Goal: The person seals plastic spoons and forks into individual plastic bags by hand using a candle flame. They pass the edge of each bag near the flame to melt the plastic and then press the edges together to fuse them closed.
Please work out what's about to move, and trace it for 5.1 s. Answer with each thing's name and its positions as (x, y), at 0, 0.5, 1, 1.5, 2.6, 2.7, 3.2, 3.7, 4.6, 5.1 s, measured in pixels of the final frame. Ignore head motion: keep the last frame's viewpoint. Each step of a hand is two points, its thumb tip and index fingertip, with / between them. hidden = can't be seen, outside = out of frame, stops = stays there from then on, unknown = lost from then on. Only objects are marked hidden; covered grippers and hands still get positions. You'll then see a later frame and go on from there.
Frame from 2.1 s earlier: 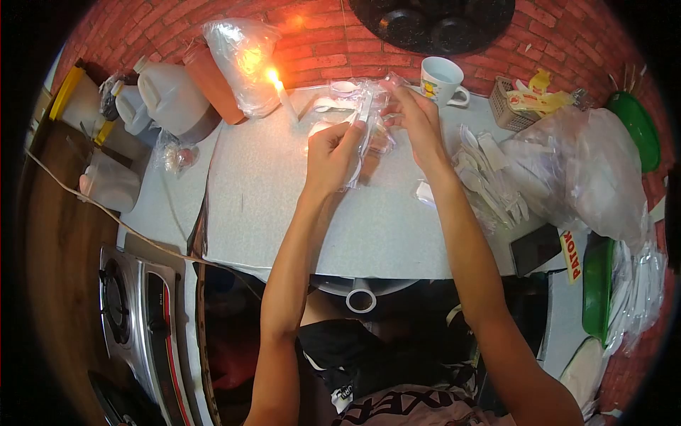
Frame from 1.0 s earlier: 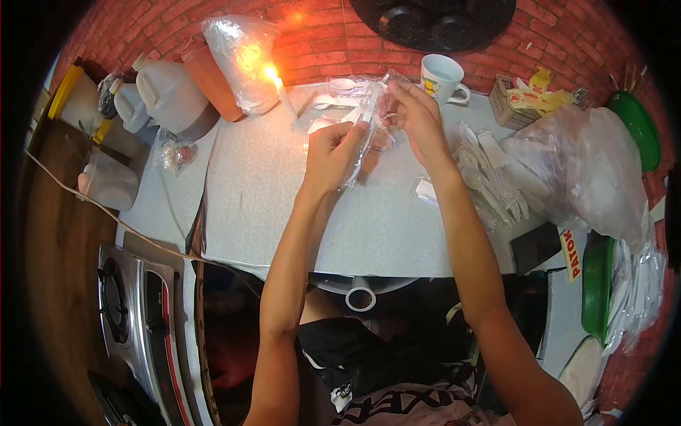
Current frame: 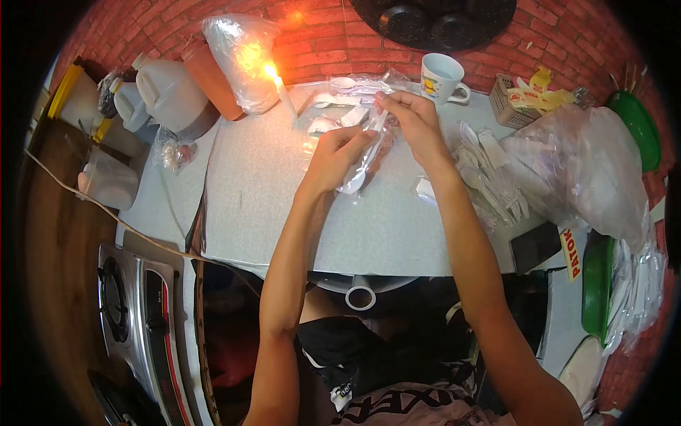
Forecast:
clear bag with white plastic spoon: (368, 149) (361, 161) (358, 160) (368, 109) hidden hidden hidden hidden hidden hidden
clear bag with white plastic fork and napkin: (426, 190) (426, 190) (426, 190) (426, 190) (426, 190) (444, 189) (443, 183) (446, 189) (436, 193) (437, 214)
left hand: (369, 132)/(371, 149) (364, 127)/(372, 135) (359, 126)/(366, 134) (352, 124)/(356, 106) (410, 182)/(420, 167) (422, 200)/(429, 183) (419, 171)/(428, 173) (426, 176)/(435, 175) (422, 165)/(421, 170) (445, 226)/(460, 211)
right hand: (379, 98)/(373, 105) (365, 108)/(363, 117) (366, 110)/(363, 118) (401, 83)/(395, 79) (484, 268)/(492, 229) (480, 250)/(490, 218) (484, 221)/(485, 217) (496, 218)/(483, 234) (463, 248)/(473, 223) (469, 239)/(471, 227)

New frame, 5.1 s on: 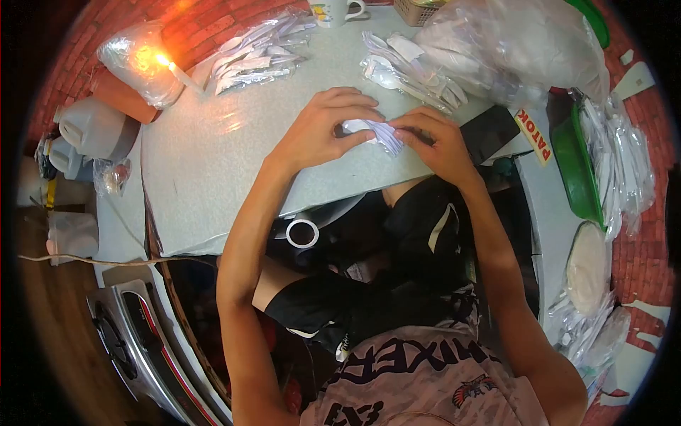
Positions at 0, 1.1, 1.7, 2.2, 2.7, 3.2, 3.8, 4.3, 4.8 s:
clear bag with white plastic fork and napkin: (372, 132) (374, 130) (364, 125) (359, 136) (356, 139) (352, 127) (363, 93) (349, 94) (350, 103)
left hand: (368, 132)/(379, 111) (378, 139)/(391, 122) (367, 114)/(367, 117) (376, 130)/(372, 140) (376, 136)/(376, 140) (366, 133)/(370, 129) (312, 68)/(344, 73) (359, 104)/(347, 127) (354, 111)/(349, 126)
right hand: (400, 137)/(397, 124) (410, 129)/(408, 127) (416, 138)/(404, 121) (410, 126)/(405, 127) (402, 137)/(403, 111) (383, 135)/(375, 124) (388, 114)/(390, 108) (365, 112)/(365, 106) (381, 97)/(376, 101)

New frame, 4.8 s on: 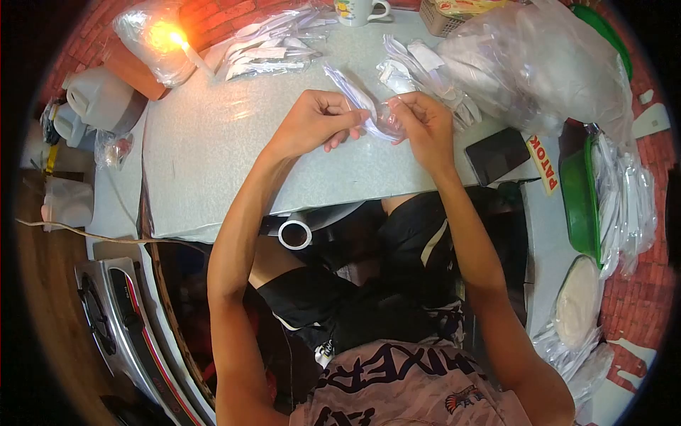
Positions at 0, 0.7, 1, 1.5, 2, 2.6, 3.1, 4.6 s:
clear bag with white plastic fork and napkin: (362, 105) (363, 112) (372, 121) (389, 141) (365, 167) (364, 165) (361, 167) (357, 165)
left hand: (365, 116)/(357, 130) (325, 145)/(325, 163) (360, 115)/(361, 86) (374, 134)/(370, 138) (353, 99)/(343, 91) (340, 89)/(339, 82) (340, 115)/(348, 107) (358, 118)/(361, 91)
right hand: (395, 104)/(389, 108) (416, 88)/(405, 89) (428, 83)/(408, 84) (406, 46)/(401, 51) (357, 82)/(346, 83) (359, 93)/(355, 84) (374, 114)/(371, 108) (370, 118)/(374, 117)

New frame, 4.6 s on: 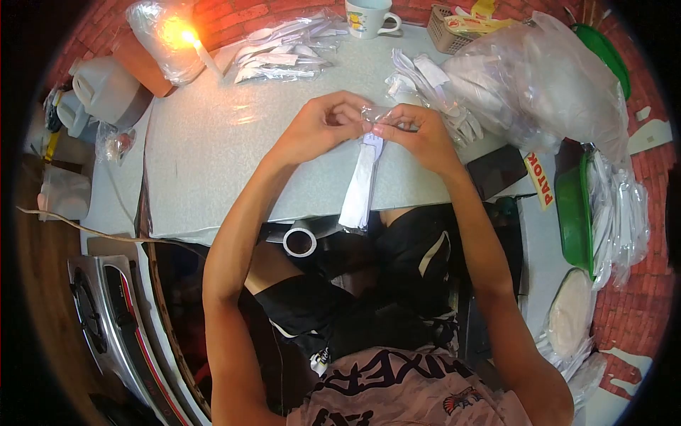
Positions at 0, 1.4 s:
clear bag with white plastic fork and napkin: (363, 176) (243, 89)
left hand: (367, 131)/(371, 104) (196, 67)/(206, 66)
right hand: (379, 131)/(382, 130) (245, 97)/(252, 109)

